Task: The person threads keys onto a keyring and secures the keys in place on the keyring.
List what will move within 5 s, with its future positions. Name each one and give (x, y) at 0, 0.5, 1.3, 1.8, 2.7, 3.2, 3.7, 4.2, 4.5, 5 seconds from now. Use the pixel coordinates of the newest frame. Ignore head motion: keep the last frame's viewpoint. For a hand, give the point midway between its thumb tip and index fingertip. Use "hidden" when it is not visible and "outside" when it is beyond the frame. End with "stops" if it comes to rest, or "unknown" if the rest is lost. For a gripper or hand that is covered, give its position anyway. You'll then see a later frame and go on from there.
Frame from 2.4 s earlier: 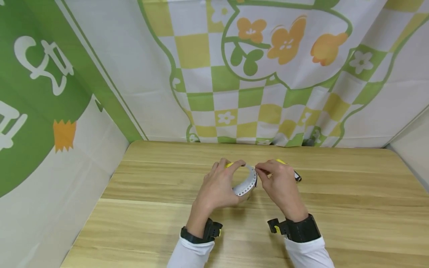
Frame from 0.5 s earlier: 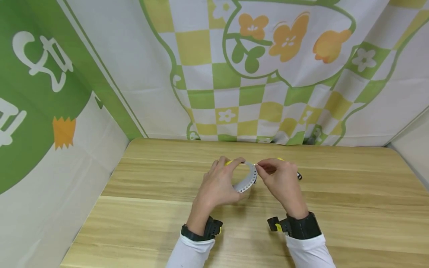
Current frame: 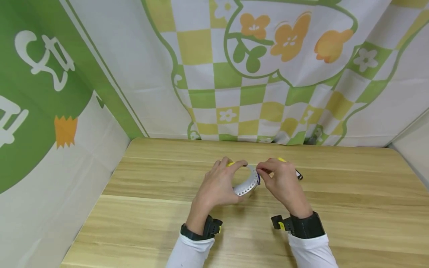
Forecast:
key with blue tag: (259, 179) (257, 179) (255, 177) (257, 182) (256, 182) (256, 179) (255, 180) (251, 176) (249, 173) (245, 169)
right hand: (250, 169) (250, 167) (250, 166) (250, 172) (250, 169) (249, 166) (250, 166) (249, 167) (248, 167) (262, 162)

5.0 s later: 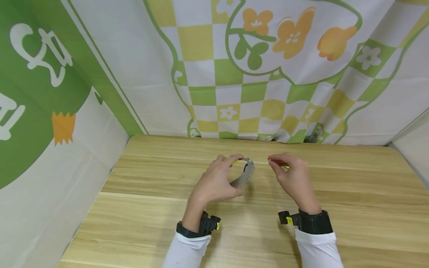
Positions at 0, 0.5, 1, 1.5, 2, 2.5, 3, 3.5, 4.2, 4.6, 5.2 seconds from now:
perforated metal key ring plate with yellow grip: (244, 173) (239, 164) (240, 165) (241, 167) stops
key with blue tag: (245, 167) (240, 156) (241, 157) (242, 160) stops
key with black tag: (300, 174) (300, 174) (300, 174) (300, 174) (295, 172) (288, 168) (269, 171) (264, 172) (261, 172) (262, 170) (264, 171)
left hand: (237, 172) (233, 162) (234, 163) (234, 165) stops
right hand: (262, 160) (267, 159) (284, 164) (289, 168) (293, 173) (286, 158) (267, 160) (259, 161) (254, 168) (255, 168) (257, 163)

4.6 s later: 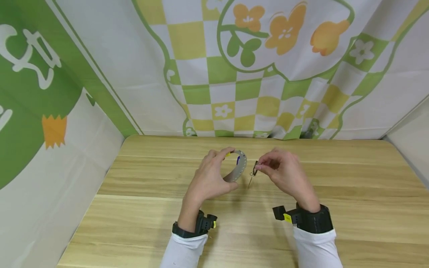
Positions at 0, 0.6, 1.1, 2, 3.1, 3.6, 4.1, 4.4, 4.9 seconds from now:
right hand: (251, 166) (252, 162) (252, 158) (254, 159) (249, 164) (247, 163) (246, 162) stops

